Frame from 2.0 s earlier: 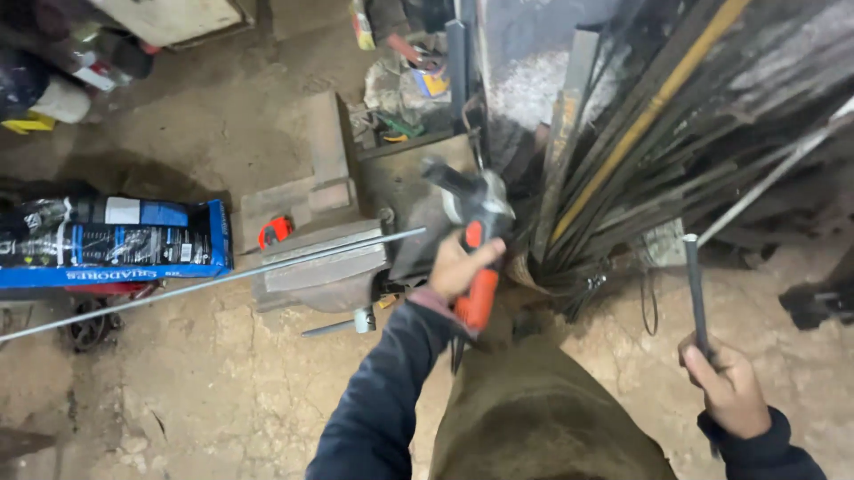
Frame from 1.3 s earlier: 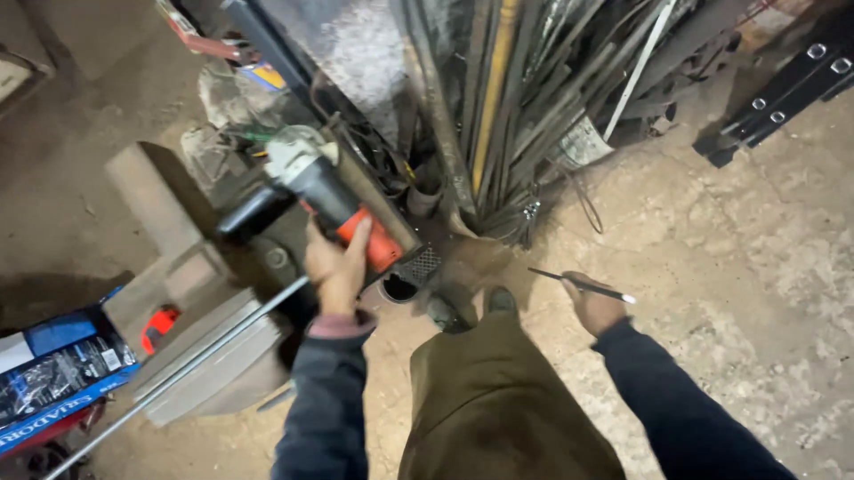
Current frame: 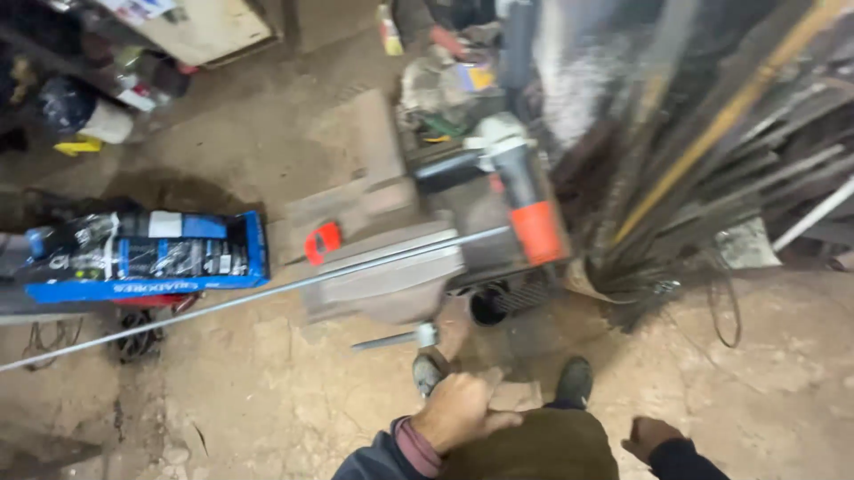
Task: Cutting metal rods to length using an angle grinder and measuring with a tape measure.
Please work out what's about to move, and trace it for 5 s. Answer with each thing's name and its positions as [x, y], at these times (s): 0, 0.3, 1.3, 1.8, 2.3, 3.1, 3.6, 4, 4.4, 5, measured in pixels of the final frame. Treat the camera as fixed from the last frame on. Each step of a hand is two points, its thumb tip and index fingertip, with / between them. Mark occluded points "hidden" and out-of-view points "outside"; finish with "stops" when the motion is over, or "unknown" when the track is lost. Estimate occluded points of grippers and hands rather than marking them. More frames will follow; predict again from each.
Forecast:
red tape measure: [322, 243] [322, 243] [322, 243] [322, 243] [322, 243] [322, 243] [322, 243] [322, 243] [322, 243] [325, 271]
long steel rod: [260, 293] [260, 293] [312, 307] [350, 316] [479, 271] [516, 245] [533, 235] [534, 236] [506, 229] [370, 293]
steel vise handle: [391, 340] [391, 340] [476, 364] [415, 360] [415, 360] [415, 360] [415, 360] [483, 349] [450, 356] [417, 374]
left hand: [519, 422]/[499, 379] [279, 415]/[262, 409] unknown
right hand: [625, 446]/[639, 440] [383, 423]/[386, 396] [436, 402]/[442, 405] [279, 322]/[269, 334] [433, 272]/[478, 249] [419, 269]/[478, 244] [460, 279]/[492, 257] [495, 356]/[508, 325] [410, 372]/[432, 357] [378, 383]/[392, 374]

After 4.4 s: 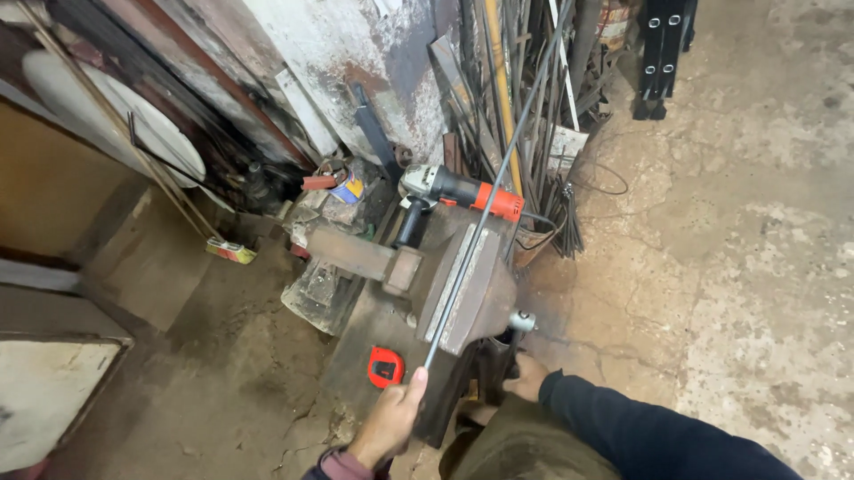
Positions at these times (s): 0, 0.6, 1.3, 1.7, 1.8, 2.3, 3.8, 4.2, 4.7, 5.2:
red tape measure: [386, 368] [403, 349] [372, 348] [520, 396] [534, 402] [453, 433] [464, 319] [458, 301] [454, 298] [443, 303]
long steel rod: [491, 200] [438, 391] stops
hacksaw with yellow handle: hidden hidden hidden hidden hidden hidden hidden hidden [543, 168] [643, 160]
steel vise handle: [515, 344] [518, 368] [504, 363] stops
left hand: [419, 370]/[408, 417] [400, 374]/[369, 356] [374, 382]/[358, 330] [556, 395]/[521, 350] [572, 395]/[539, 350] [469, 422]/[454, 383] [475, 281]/[465, 270] [474, 286]/[459, 267] [470, 289]/[460, 272] [465, 294]/[453, 280]
right hand: [505, 383]/[505, 360] [499, 408]/[498, 394] [561, 366]/[530, 354] [551, 372]/[541, 368] [557, 377]/[556, 368] [586, 200]/[586, 210] [481, 209]/[462, 203] [476, 190]/[468, 184] [555, 181]/[558, 177] [663, 150]/[655, 170]

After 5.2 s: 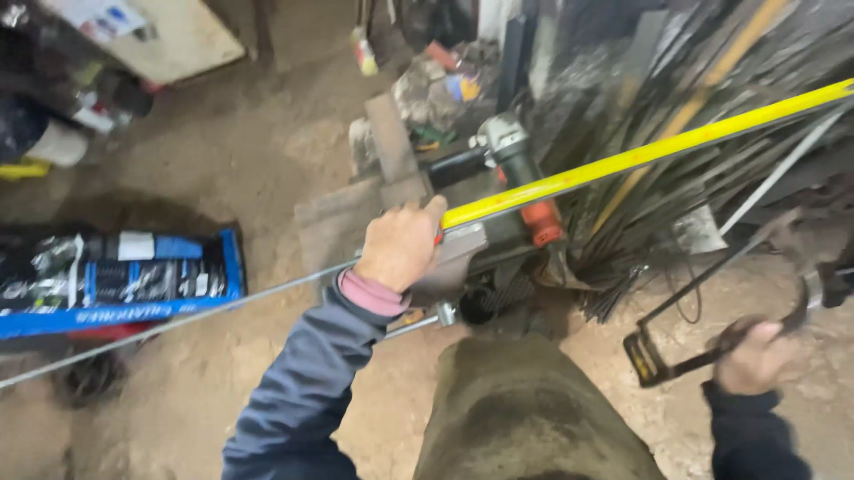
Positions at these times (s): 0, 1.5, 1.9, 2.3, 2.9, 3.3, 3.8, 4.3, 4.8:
red tape measure: [436, 233] [412, 231] [411, 231] [411, 230] [411, 230] [411, 229] [410, 229] [440, 201] [403, 176]
hacksaw with yellow handle: [734, 307] [542, 238] stops
left hand: [432, 232]/[434, 212] [408, 249]/[416, 229] [411, 249]/[416, 231] [411, 249]/[417, 231] [411, 248]/[416, 231] [411, 248]/[417, 230] [411, 248]/[417, 231] [437, 217]/[446, 179] [407, 195]/[415, 153]
right hand: [764, 319]/[734, 328] [564, 290]/[541, 311] [562, 290]/[539, 310] [562, 290]/[539, 309] [560, 290]/[540, 310] [562, 290]/[541, 311] [561, 290]/[542, 311] [560, 290]/[541, 310] [555, 295]/[537, 313]

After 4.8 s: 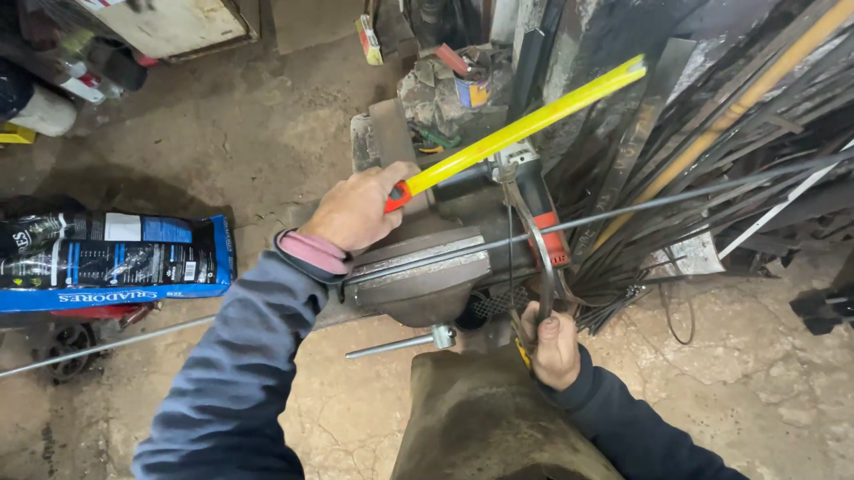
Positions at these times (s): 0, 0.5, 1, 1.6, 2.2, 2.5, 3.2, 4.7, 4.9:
red tape measure: [396, 197] [348, 188] [353, 244] [353, 253] stops
hacksaw with yellow handle: [531, 264] [529, 262] [515, 248] [525, 248] [527, 279] [525, 277] [544, 304] [592, 249] [568, 204]
left hand: [400, 215]/[410, 173] [355, 201]/[352, 171] [365, 242]/[343, 206] [478, 355]/[456, 337] [573, 420]/[541, 399] [577, 427]/[558, 420] [598, 442]/[585, 455] [525, 418]/[506, 402] [537, 360]/[513, 347]
right hand: [549, 325]/[530, 339] [549, 322]/[530, 336] [538, 310]/[526, 329] [536, 300]/[534, 331] [538, 231]/[535, 282] [559, 204]/[537, 238] [513, 214]/[523, 212] [590, 277]/[593, 276] [567, 235]/[570, 237]

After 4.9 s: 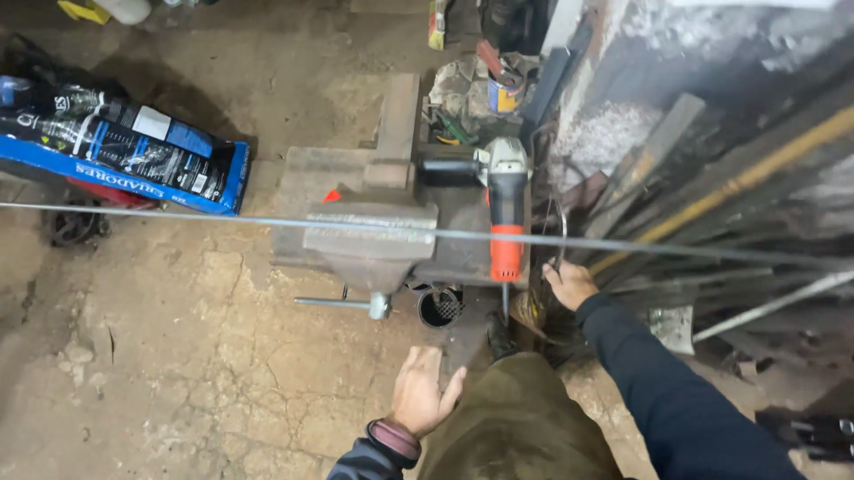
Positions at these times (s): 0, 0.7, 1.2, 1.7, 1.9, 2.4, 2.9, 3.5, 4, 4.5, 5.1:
orange and black angle grinder: [506, 207] [522, 205] [513, 327] [464, 425] [440, 421] [445, 397] [444, 376] [452, 370] [465, 359] stops
hacksaw with yellow handle: [555, 240] [540, 212] hidden hidden hidden hidden hidden hidden hidden hidden hidden
left hand: [462, 372]/[446, 354] [545, 233]/[497, 224] [511, 370]/[485, 320] [478, 439]/[451, 386] [462, 439]/[457, 403] [471, 419]/[446, 372] [480, 404]/[461, 378] [478, 406]/[468, 386] [488, 391]/[469, 377] [496, 383]/[461, 361] [496, 384]/[463, 359]
right hand: [545, 269]/[548, 272] [537, 249]/[537, 238] [591, 378]/[587, 361] [437, 375]/[451, 363] [412, 465]/[443, 450] outside/[426, 475] [428, 462]/[450, 449] [429, 458]/[460, 445] outside/[464, 414] [594, 311]/[622, 300] [595, 309]/[625, 300]

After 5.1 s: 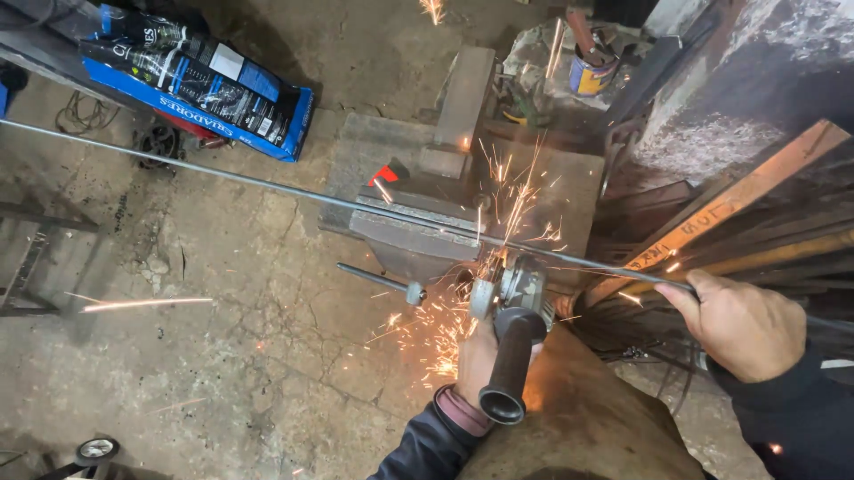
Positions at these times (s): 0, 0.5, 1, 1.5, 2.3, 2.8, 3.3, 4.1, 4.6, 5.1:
orange and black angle grinder: [515, 315] [516, 312] [515, 312] [515, 310] [516, 308] [515, 307] [515, 306] [519, 305] [506, 334] [496, 353]
cut steel rod piece: hidden hidden hidden hidden hidden hidden hidden hidden [664, 290] [672, 310]
left hand: [539, 346]/[507, 317] [541, 342]/[509, 310] [540, 342]/[508, 304] [543, 343]/[513, 315] [544, 340]/[511, 307] [543, 338]/[508, 307] [541, 338]/[510, 305] [547, 335]/[511, 299] [523, 365]/[507, 333] [492, 369]/[501, 340]
right hand: [663, 290]/[700, 287] [664, 287]/[698, 284] [664, 289]/[700, 286] [664, 291]/[697, 286] [663, 291]/[699, 286] [660, 288]/[697, 280] [663, 287]/[701, 280] [666, 280]/[703, 289] [670, 297]/[704, 295] [691, 334]/[705, 335]

